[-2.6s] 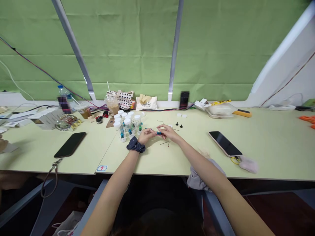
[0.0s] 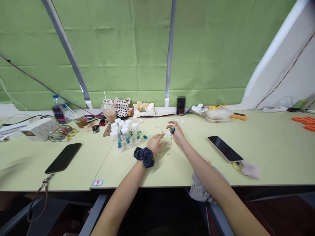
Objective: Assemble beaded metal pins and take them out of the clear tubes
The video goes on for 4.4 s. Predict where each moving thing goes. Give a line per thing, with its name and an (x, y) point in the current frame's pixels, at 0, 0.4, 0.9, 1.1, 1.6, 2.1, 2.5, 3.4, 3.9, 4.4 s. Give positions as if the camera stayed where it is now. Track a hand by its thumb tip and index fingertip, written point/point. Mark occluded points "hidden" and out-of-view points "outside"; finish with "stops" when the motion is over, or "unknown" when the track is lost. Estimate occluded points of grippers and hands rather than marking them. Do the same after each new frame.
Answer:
blue bead base with metal pin: (172, 130) (168, 132) (162, 135) (161, 135) (157, 137) (156, 138) (154, 138) hidden hidden (153, 149)
clear plastic tube: (163, 139) (162, 136) (160, 136) (160, 136) (158, 135) (158, 136) (155, 136) (150, 135) (150, 136) (153, 149)
left hand: (166, 142)/(166, 135) (165, 140)/(164, 131) (164, 139)/(158, 125) (163, 138)/(157, 125) (161, 138)/(155, 125) (161, 138)/(155, 125) (159, 137)/(154, 126) (153, 134)/(153, 128) (154, 134)/(153, 129) (158, 140)/(155, 134)
right hand: (175, 121)/(169, 122) (171, 122)/(163, 121) (164, 127)/(160, 127) (164, 128)/(162, 126) (164, 129)/(164, 130) (164, 129)/(165, 130) (164, 128)/(163, 129) (176, 129)/(172, 128) (167, 144)/(165, 143) (169, 143)/(164, 141)

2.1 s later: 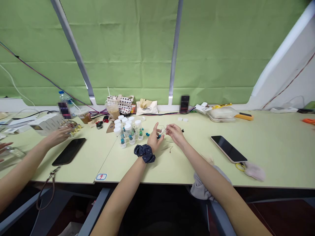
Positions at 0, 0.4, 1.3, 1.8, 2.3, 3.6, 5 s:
blue bead base with metal pin: (159, 136) (157, 135) hidden hidden (155, 146) (156, 140) hidden
clear plastic tube: (160, 133) (158, 133) (153, 132) (153, 134) (155, 146) (155, 140) (161, 137)
white tube cap: (171, 131) (171, 131) (171, 131) (171, 131) (171, 131) (171, 132) (163, 134)
left hand: (163, 136)/(158, 123) (162, 134)/(157, 123) (156, 131)/(156, 125) (156, 131)/(156, 126) (160, 137)/(158, 132) (160, 133)/(158, 128) (164, 137)/(166, 132)
right hand: (167, 126)/(168, 127) (167, 126)/(166, 127) (179, 127)/(175, 126) (169, 142)/(167, 141) (172, 141)/(166, 139) (170, 134)/(170, 129) (164, 137)/(161, 129)

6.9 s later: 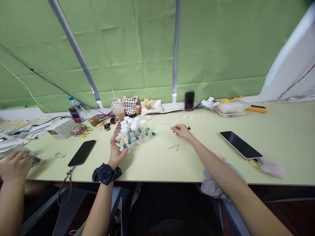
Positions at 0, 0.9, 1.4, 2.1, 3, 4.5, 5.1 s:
blue bead base with metal pin: (125, 146) (122, 139) hidden hidden hidden hidden hidden
clear plastic tube: (122, 144) (121, 136) stops
white tube cap: (118, 138) (118, 129) stops
blue bead base: (154, 133) (154, 133) (154, 133) hidden (163, 135) (167, 138) (167, 138)
thin metal pin: hidden hidden (179, 131) (179, 131) hidden (168, 134) (166, 132)
left hand: (128, 146)/(118, 134) (124, 146)/(111, 130) (144, 144)/(146, 139) (157, 135)/(158, 133) (165, 137)/(164, 134) (169, 141)/(167, 137) (169, 141)/(167, 137)
right hand: (172, 128)/(172, 131) (172, 129)/(172, 131) (179, 127)/(178, 128) (186, 130)/(184, 129) (183, 133)/(180, 130) (168, 130)/(169, 130) (167, 132)/(167, 131)

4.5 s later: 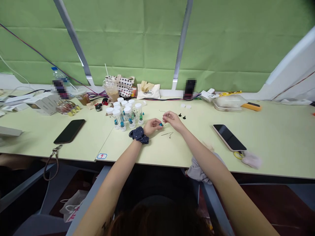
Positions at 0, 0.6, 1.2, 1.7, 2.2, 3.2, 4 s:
blue bead base: (161, 125) (161, 125) (156, 120) stops
thin metal pin: (163, 121) (161, 119) (157, 114) stops
right hand: (163, 117)/(164, 117) (162, 118)/(162, 118) (171, 115)/(168, 111) (168, 120)/(170, 122) (170, 120)/(168, 120) (166, 123)/(163, 123) (167, 123)/(163, 124)

